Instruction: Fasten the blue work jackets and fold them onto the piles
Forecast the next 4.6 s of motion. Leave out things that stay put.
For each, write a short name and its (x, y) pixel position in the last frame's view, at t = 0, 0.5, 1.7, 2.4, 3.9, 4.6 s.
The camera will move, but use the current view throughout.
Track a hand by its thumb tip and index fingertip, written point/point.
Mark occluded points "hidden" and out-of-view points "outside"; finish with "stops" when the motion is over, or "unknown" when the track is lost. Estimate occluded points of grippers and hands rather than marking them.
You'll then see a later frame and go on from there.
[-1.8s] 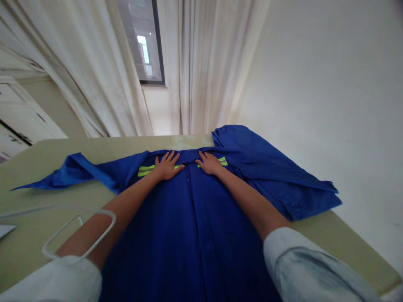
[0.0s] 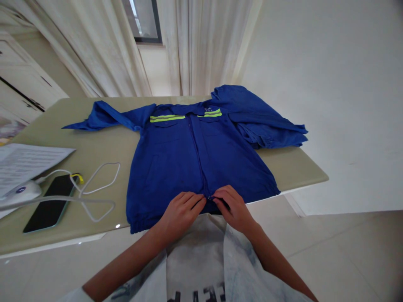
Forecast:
left hand: (200, 206)/(206, 201) (203, 199)/(203, 200) (202, 199)/(205, 198) (204, 200)/(207, 200) (205, 203)/(208, 204) (203, 191)/(204, 191)
right hand: (216, 199)/(209, 199) (213, 199)/(209, 195) (209, 200)/(208, 196) (211, 202)/(210, 199) (210, 203)/(206, 198) (212, 190)/(208, 189)

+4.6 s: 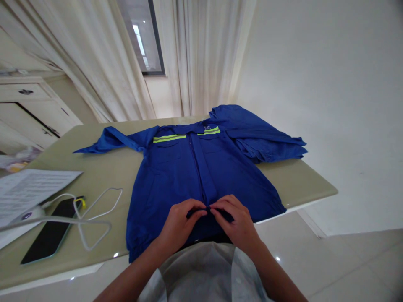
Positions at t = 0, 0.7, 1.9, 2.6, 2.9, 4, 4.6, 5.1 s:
left hand: (204, 210)/(206, 210) (204, 212)/(206, 213) (212, 235)/(212, 234) (215, 235)/(214, 236) (212, 232)/(217, 225) (211, 229)/(215, 222) (209, 229)/(213, 226) (210, 228)/(213, 228)
right hand: (214, 209)/(209, 208) (212, 210)/(208, 212) (221, 227)/(216, 228) (223, 223)/(221, 223) (216, 217)/(222, 222) (207, 216)/(216, 217) (208, 216)/(219, 221) (206, 217)/(214, 217)

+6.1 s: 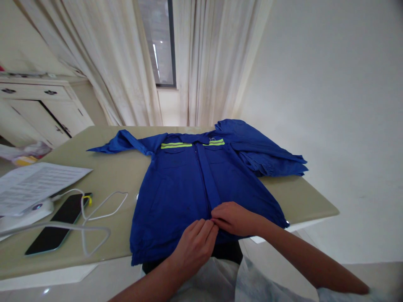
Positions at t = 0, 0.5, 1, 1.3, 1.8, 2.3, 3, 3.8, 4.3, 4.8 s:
left hand: (213, 233)/(216, 229) (216, 239)/(220, 235) (211, 230)/(216, 224) (205, 227)/(214, 220) (212, 232)/(216, 228) (216, 235)/(219, 229) (216, 238)/(220, 231) (215, 248)/(216, 246) (213, 246)/(218, 240) (214, 249)/(217, 245)
right hand: (212, 222)/(219, 227) (214, 227)/(219, 230) (214, 221)/(217, 226) (213, 221)/(215, 227) (214, 221)/(219, 227) (213, 222)/(219, 227) (212, 222)/(219, 227) (211, 235)/(218, 235) (208, 231)/(215, 230) (217, 238)/(220, 237)

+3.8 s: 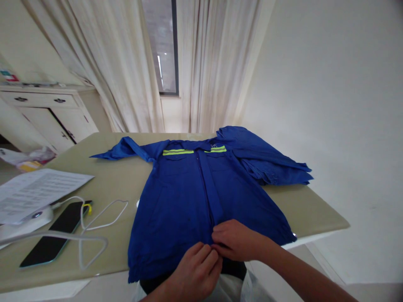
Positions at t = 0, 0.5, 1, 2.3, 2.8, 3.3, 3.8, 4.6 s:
left hand: (218, 263)/(219, 261) (216, 261)/(221, 255) (217, 265)/(220, 260) (217, 257)/(221, 250) (219, 255)/(223, 248) (209, 239)/(215, 236) (207, 240)/(213, 237) (215, 265)/(218, 258)
right hand: (214, 249)/(220, 248) (210, 244)/(218, 243) (219, 252)/(223, 252) (213, 243)/(221, 245) (213, 238)/(223, 243) (212, 222)/(225, 232) (211, 224)/(224, 233) (213, 248)/(220, 249)

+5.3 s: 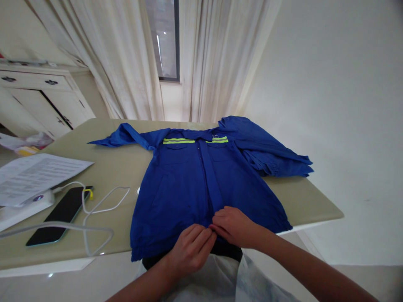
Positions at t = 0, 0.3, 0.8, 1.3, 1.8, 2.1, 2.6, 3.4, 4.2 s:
left hand: (212, 242)/(217, 236) (207, 231)/(210, 221) (215, 243)/(217, 217) (217, 251)/(215, 221) (214, 251)/(218, 248) (214, 249)/(217, 244) (216, 245)/(220, 237) (219, 246)/(221, 239) (217, 243)/(219, 240)
right hand: (210, 226)/(218, 231) (212, 230)/(219, 233) (217, 236)/(218, 238) (216, 240)/(219, 241) (218, 239)/(223, 242) (219, 236)/(220, 236) (220, 233)/(224, 236) (218, 230)/(224, 235) (214, 229)/(220, 232)

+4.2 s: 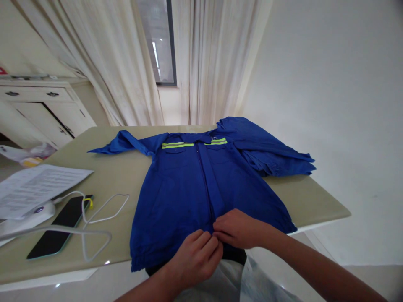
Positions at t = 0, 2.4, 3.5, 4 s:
blue work jacket with yellow reflective stripes: (205, 185) (201, 188) (199, 189) (196, 188)
left hand: (218, 249)/(220, 245) (188, 154)/(186, 146) (168, 151)/(170, 149) (164, 137)/(163, 144)
right hand: (215, 234)/(222, 237) (224, 148)/(219, 150) (219, 130)/(221, 124) (215, 137)/(222, 130)

